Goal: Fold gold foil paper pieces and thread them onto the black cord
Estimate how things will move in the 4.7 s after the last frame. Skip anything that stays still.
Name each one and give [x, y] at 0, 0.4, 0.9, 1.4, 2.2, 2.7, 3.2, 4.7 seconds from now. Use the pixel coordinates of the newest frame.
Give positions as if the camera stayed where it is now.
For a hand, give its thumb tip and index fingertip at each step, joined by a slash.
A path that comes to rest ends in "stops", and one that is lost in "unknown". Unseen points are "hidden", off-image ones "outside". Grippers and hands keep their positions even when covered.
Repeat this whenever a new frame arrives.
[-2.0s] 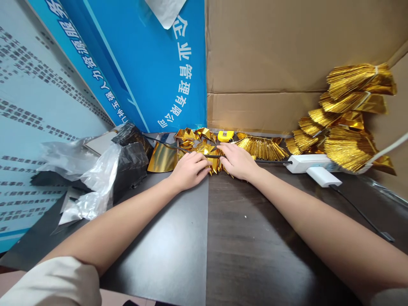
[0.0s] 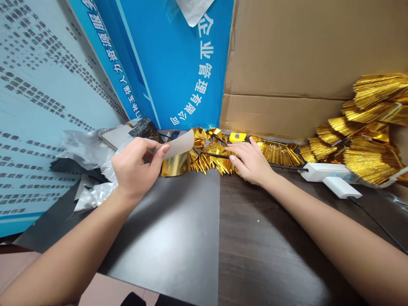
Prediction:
gold foil sheet with white back: [178, 149] [204, 165] [215, 183] [217, 193] [222, 183] [215, 195] [209, 205] [205, 208]
left hand: [167, 146]/[161, 151] [185, 159]/[177, 165] [197, 180]/[197, 169] [204, 198]/[212, 193] [210, 201]/[208, 198] [214, 205]/[210, 187] [213, 198]/[213, 197] [211, 191]/[205, 198]
right hand: [230, 156]/[224, 151] [214, 166]/[216, 151] [226, 175]/[235, 170] [233, 181]/[234, 179] [226, 190]/[227, 188] [223, 189]/[233, 175] [216, 196]/[221, 183] [215, 197]/[215, 195]

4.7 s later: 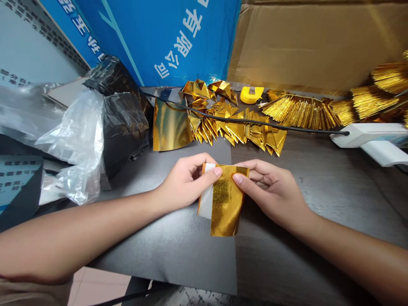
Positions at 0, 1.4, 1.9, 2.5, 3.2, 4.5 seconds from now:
gold foil sheet with white back: [223, 199] [223, 197] [219, 180] [218, 177] [230, 186] [227, 178]
left hand: [226, 170]/[215, 179] [223, 167]/[214, 175] [215, 156]/[207, 163] [216, 155]/[207, 160] [236, 230]/[236, 209] [214, 182]/[213, 170]
right hand: [231, 177]/[229, 174] [228, 181]/[240, 200] [221, 192]/[233, 207] [217, 201]/[231, 214] [238, 183]/[237, 164] [236, 185]/[241, 170]

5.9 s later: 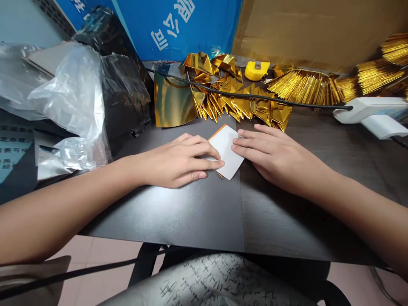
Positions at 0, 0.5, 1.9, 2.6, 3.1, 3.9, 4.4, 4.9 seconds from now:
left hand: [208, 177]/[223, 168] [204, 185]/[221, 171] [203, 184]/[219, 170] [204, 184]/[222, 171] [206, 185]/[221, 170] [211, 191]/[221, 171] [211, 190]/[221, 168] [210, 194]/[220, 171]
right hand: [249, 155]/[230, 152] [236, 177]/[221, 165] [239, 183]/[223, 167] [239, 183]/[222, 167] [239, 183]/[221, 167] [234, 185]/[228, 159] [235, 186]/[229, 159] [236, 183]/[229, 156]

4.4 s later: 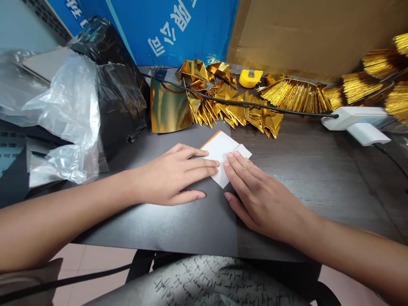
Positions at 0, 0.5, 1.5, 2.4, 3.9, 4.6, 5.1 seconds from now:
left hand: [206, 196]/[215, 174] [204, 199]/[215, 177] [205, 200]/[211, 179] [204, 198]/[217, 176] [203, 184]/[213, 170] stops
right hand: [229, 191]/[223, 165] [230, 189]/[223, 162] [231, 187]/[224, 159] [236, 171]/[227, 154] [242, 156]/[248, 159] [227, 184]/[222, 164] [245, 170]/[236, 154]

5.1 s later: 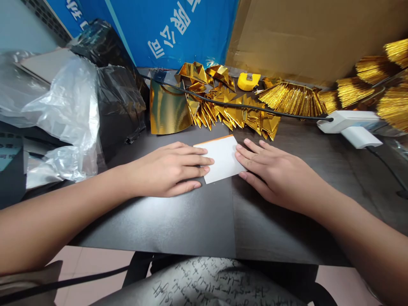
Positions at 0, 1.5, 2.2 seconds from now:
gold foil sheet with white back: [219, 158] [213, 170] [221, 171]
left hand: [200, 185]/[207, 173] [202, 184]/[210, 166] [206, 166]/[220, 169]
right hand: [243, 172]/[234, 156] [224, 178]/[217, 175] [223, 187]/[217, 181]

